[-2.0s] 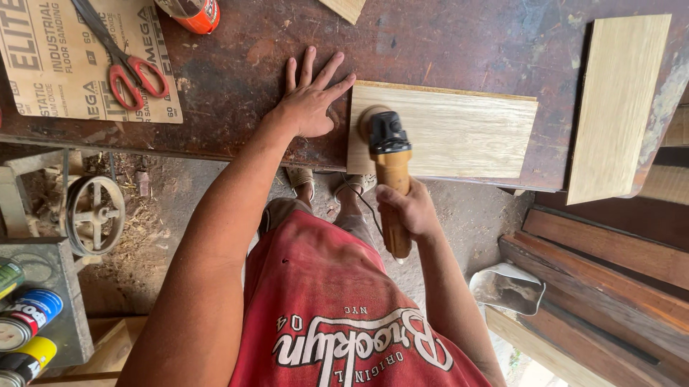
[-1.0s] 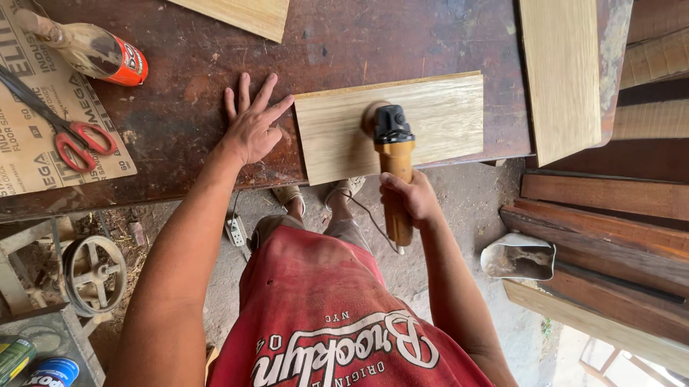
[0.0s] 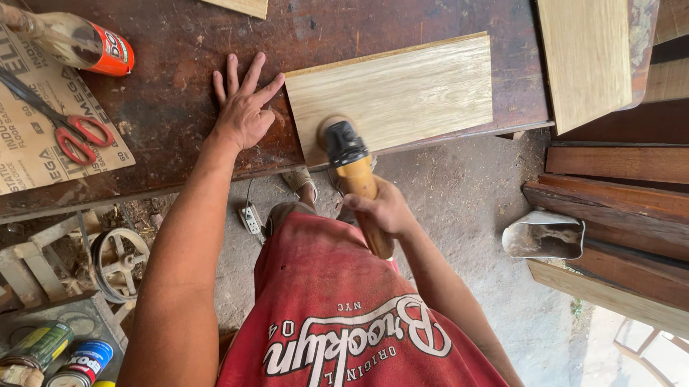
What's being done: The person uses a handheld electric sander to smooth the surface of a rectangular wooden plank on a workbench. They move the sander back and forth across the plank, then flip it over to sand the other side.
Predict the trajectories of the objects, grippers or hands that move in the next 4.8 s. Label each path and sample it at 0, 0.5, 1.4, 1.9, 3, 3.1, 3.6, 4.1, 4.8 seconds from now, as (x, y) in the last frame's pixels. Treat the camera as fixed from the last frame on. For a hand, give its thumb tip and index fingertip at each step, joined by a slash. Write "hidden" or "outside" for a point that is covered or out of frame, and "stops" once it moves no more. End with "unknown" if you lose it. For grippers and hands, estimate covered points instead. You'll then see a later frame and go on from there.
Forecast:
yellow and black electric sander: (356, 181) (376, 176) (459, 143) (496, 121) (467, 142) (454, 127) (491, 100) (480, 149) (393, 187)
left hand: (266, 112)/(281, 79) (268, 112)/(279, 79) (363, 135)/(362, 83) (364, 136)/(363, 86) (363, 137)/(360, 88) (363, 136)/(360, 87) (365, 136)/(362, 87) (365, 130)/(361, 84) (304, 99)/(299, 72)
right hand: (349, 199)/(352, 187) (366, 194)/(369, 188) (449, 150)/(449, 148) (483, 128)/(483, 131) (458, 148)/(457, 147) (448, 143)/(448, 141) (479, 106)/(475, 113) (469, 154)/(468, 156) (390, 207)/(390, 196)

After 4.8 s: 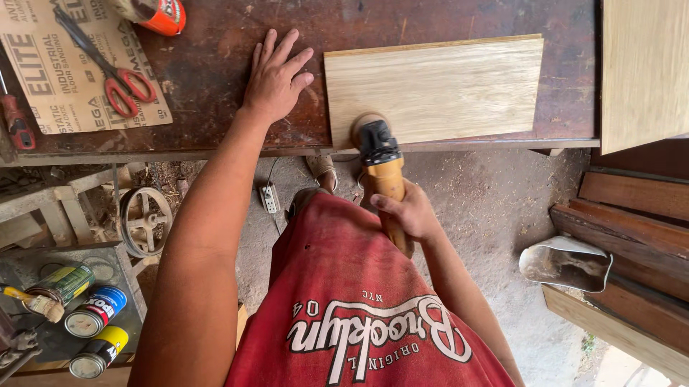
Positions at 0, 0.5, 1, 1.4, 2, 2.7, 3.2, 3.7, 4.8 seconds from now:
yellow and black electric sander: (385, 181) (375, 182) (501, 180) (540, 184) (623, 242) (583, 260) (565, 252) (577, 267) (636, 277)
narrower pale wooden plank: (433, 91) (433, 91) (433, 91) (433, 91) (451, 72) (501, 6) outside outside outside
wider golden wooden plank: (648, 67) (648, 67) (648, 67) (648, 67) (648, 67) (648, 67) (648, 67) (648, 67) (578, 64)
left hand: (312, 80)/(311, 52) (309, 79)/(303, 56) (409, 204)/(425, 193) (496, 259)/(507, 257) (347, 120)/(388, 89) (408, 8)/outside (314, 9)/(307, 24) outside (510, 150)/(549, 134)
right hand: (378, 200)/(382, 189) (367, 198)/(372, 190) (488, 188)/(480, 186) (536, 193)/(521, 174) (624, 246)/(598, 227) (597, 258)/(566, 241) (583, 248)/(551, 235) (592, 266)/(563, 251) (654, 272)/(622, 260)

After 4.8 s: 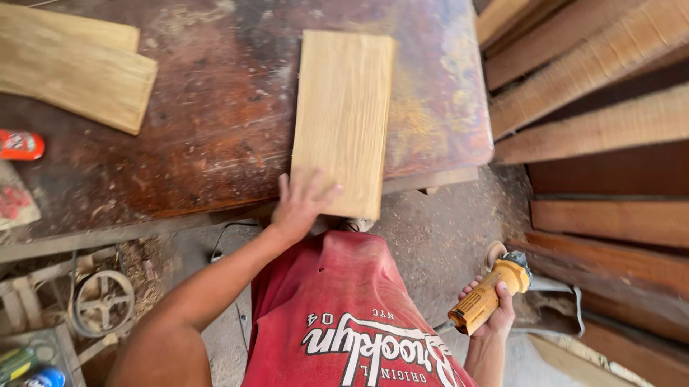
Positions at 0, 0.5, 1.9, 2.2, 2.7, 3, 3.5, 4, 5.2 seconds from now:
yellow and black electric sander: (492, 290) (466, 250) (344, 239) (324, 238) (268, 239) (231, 237) (189, 261) (258, 240) (336, 230)
wider golden wooden plank: (342, 123) (315, 122) (256, 165) (243, 172) (255, 165) stops
left hand: (315, 200)/(336, 181) (260, 159)/(260, 162) (161, 190)/(149, 178) (157, 225)/(153, 218) (265, 319)/(275, 294) (230, 317)/(237, 295) (163, 167)/(149, 140) (183, 170)/(166, 136) (185, 174)/(167, 140)
right hand: (502, 282)/(480, 276) (470, 245)/(452, 243) (330, 260)/(335, 235) (311, 258)/(315, 232) (255, 258)/(264, 237) (215, 256)/(227, 240) (176, 282)/(189, 265) (242, 258)/(254, 253) (323, 236)/(326, 235)

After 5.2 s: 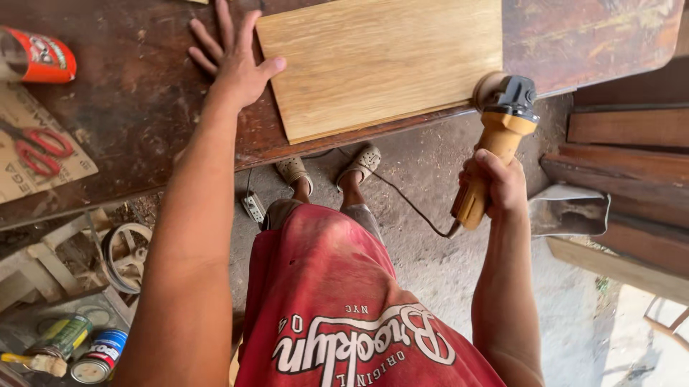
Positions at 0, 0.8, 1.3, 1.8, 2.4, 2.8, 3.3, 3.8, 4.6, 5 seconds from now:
yellow and black electric sander: (495, 148) (363, 158) (458, 130) (484, 136) (470, 140) (513, 131) (321, 154) (399, 123) (485, 124) (504, 117)
left hand: (284, 66)/(259, 13) (282, 72)/(265, 26) (293, 87)/(258, 14) (284, 85)/(250, 13) (285, 79)/(248, 7) (294, 76)/(256, 5) (272, 47)/(269, 14) (291, 71)/(264, 9) (294, 83)/(257, 11) (297, 82)/(260, 11)
right hand: (478, 155)/(474, 154) (346, 172)/(355, 168) (443, 137)/(445, 138) (466, 146)/(468, 145) (457, 152)/(463, 146) (490, 138)/(490, 138) (315, 177)/(321, 164) (381, 136)/(389, 134) (465, 134)/(468, 131) (484, 125)/(484, 127)

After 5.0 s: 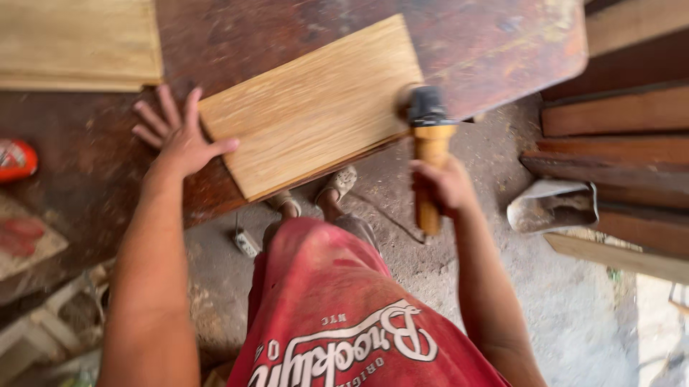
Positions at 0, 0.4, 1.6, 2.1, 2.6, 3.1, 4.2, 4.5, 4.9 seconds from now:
yellow and black electric sander: (431, 154) (357, 192) (316, 171) (417, 133) (375, 145) (407, 146) (360, 185) (286, 211) (302, 205)
left hand: (239, 148)/(197, 92) (221, 128)/(202, 94) (235, 146)/(198, 89) (238, 150)/(200, 85) (238, 146)/(198, 83) (239, 145)/(200, 82) (234, 125)/(205, 78) stops
right hand: (414, 164)/(416, 164) (348, 210)/(353, 203) (302, 184)/(312, 183) (402, 138)/(406, 141) (366, 156)/(373, 152) (395, 151)/(400, 149) (348, 200)/(353, 196) (282, 233)/(288, 214) (290, 227)/(299, 218)

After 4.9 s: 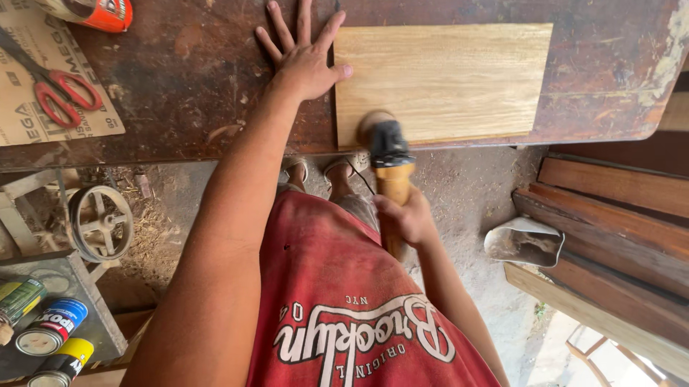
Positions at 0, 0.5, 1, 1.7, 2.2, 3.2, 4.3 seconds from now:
yellow and black electric sander: (393, 183) (454, 183) (498, 188) (506, 182) (408, 169) (400, 141) (480, 143)
left hand: (350, 76)/(341, 17) (353, 97)/(344, 15) (350, 97)/(338, 14) (347, 91)/(337, 16) (337, 51)/(338, 39) (339, 59)/(335, 34) (348, 99)/(334, 16)
right hand: (376, 201)/(381, 194) (437, 192)/(439, 189) (481, 192)/(478, 191) (490, 186)/(486, 187) (396, 188)/(400, 183) (383, 154)/(388, 155) (471, 151)/(471, 150)

